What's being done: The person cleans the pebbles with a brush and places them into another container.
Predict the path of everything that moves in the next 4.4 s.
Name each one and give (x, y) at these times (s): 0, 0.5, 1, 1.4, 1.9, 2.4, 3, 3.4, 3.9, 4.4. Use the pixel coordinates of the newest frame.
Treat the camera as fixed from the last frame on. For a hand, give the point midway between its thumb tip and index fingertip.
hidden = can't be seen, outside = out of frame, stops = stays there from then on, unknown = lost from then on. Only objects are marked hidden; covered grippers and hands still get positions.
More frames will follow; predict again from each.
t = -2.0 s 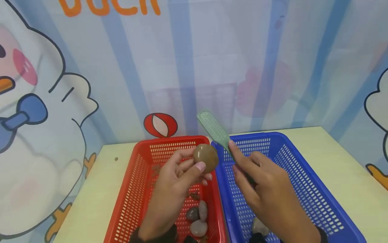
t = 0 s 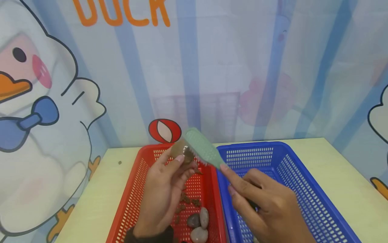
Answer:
green brush: (213, 157) (218, 148) (206, 166) (226, 147) (211, 166) (226, 149) (214, 156) (219, 164) (211, 158) (209, 170)
glossy brown pebble: (182, 153) (205, 162) (178, 153) (201, 159) (182, 156) (195, 158) (202, 166) (185, 156) (203, 169) (176, 150)
left hand: (185, 146) (201, 152) (186, 148) (198, 152) (188, 149) (194, 152) (202, 158) (190, 150) (202, 157) (185, 148)
right hand: (221, 173) (222, 164) (216, 182) (228, 164) (221, 184) (230, 169) (222, 172) (231, 180) (220, 174) (225, 186)

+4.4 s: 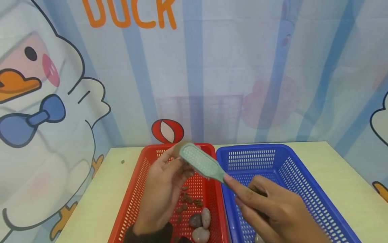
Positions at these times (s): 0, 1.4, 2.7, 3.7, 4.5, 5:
green brush: (213, 169) (229, 148) (212, 165) (215, 157) (215, 159) (232, 152)
glossy brown pebble: (180, 148) (205, 162) (188, 160) (202, 165) (197, 160) (197, 156)
left hand: (189, 147) (201, 153) (195, 150) (201, 154) (198, 151) (196, 150)
right hand: (229, 184) (235, 166) (226, 183) (222, 175) (222, 178) (240, 171)

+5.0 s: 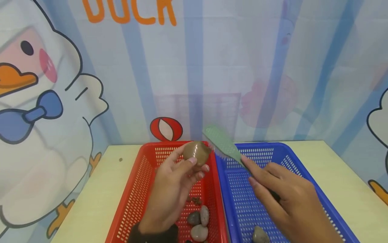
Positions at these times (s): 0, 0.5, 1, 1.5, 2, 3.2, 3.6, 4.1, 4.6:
green brush: (232, 150) (217, 149) (219, 158) (215, 149) (210, 165) (209, 157) (226, 147) (211, 156) (224, 152)
glossy brown pebble: (196, 153) (203, 158) (187, 154) (200, 157) (177, 147) (193, 159) (197, 155) (199, 161) (194, 154)
left hand: (195, 148) (201, 151) (191, 146) (197, 150) (186, 143) (196, 149) (195, 148) (200, 150) (193, 147)
right hand: (239, 168) (225, 167) (230, 174) (222, 166) (222, 180) (217, 173) (231, 164) (219, 172) (233, 170)

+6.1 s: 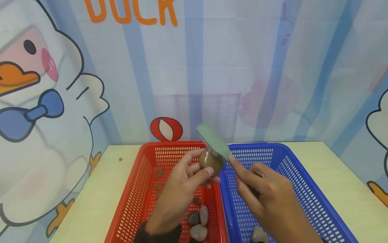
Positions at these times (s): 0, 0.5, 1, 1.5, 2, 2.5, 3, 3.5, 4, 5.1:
green brush: (223, 149) (216, 166) (234, 146) (213, 156) (232, 145) (222, 149) (218, 164) (232, 147) (221, 164) (213, 157)
glossy brown pebble: (210, 162) (185, 153) (210, 161) (197, 159) (201, 155) (206, 159) (187, 151) (206, 158) (186, 150) (194, 157)
left hand: (208, 154) (194, 146) (206, 153) (198, 148) (199, 148) (203, 150) (194, 146) (202, 151) (191, 146) (197, 148)
right hand: (229, 167) (229, 182) (238, 161) (223, 174) (239, 167) (229, 167) (230, 179) (237, 163) (233, 183) (221, 176)

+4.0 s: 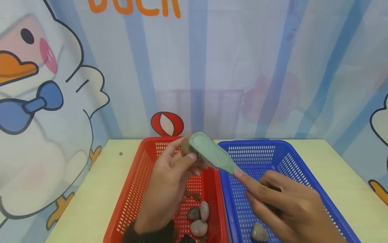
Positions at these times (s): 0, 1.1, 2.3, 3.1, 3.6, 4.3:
green brush: (224, 161) (216, 153) (229, 143) (227, 143) (230, 143) (235, 143)
glossy brown pebble: (188, 146) (196, 154) (203, 152) (206, 153) (188, 154) (202, 151)
left hand: (194, 142) (199, 145) (201, 145) (204, 146) (196, 141) (202, 146)
right hand: (236, 180) (224, 173) (233, 162) (233, 162) unknown

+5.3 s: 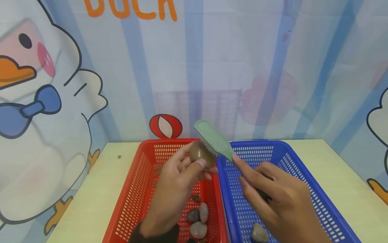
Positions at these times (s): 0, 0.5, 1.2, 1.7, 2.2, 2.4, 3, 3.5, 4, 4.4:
green brush: (225, 148) (220, 158) (222, 162) (223, 149) (225, 161) (221, 166) (223, 153) (218, 162) (228, 146) (220, 164)
glossy brown pebble: (202, 154) (196, 155) (191, 155) (211, 162) (194, 156) (197, 157) (207, 161) (191, 160) (212, 161) (195, 161)
left hand: (202, 146) (198, 144) (198, 145) (209, 151) (199, 146) (199, 145) (206, 149) (199, 146) (209, 150) (202, 146)
right hand: (232, 167) (229, 177) (235, 172) (230, 166) (238, 176) (236, 181) (234, 170) (231, 177) (235, 165) (232, 179)

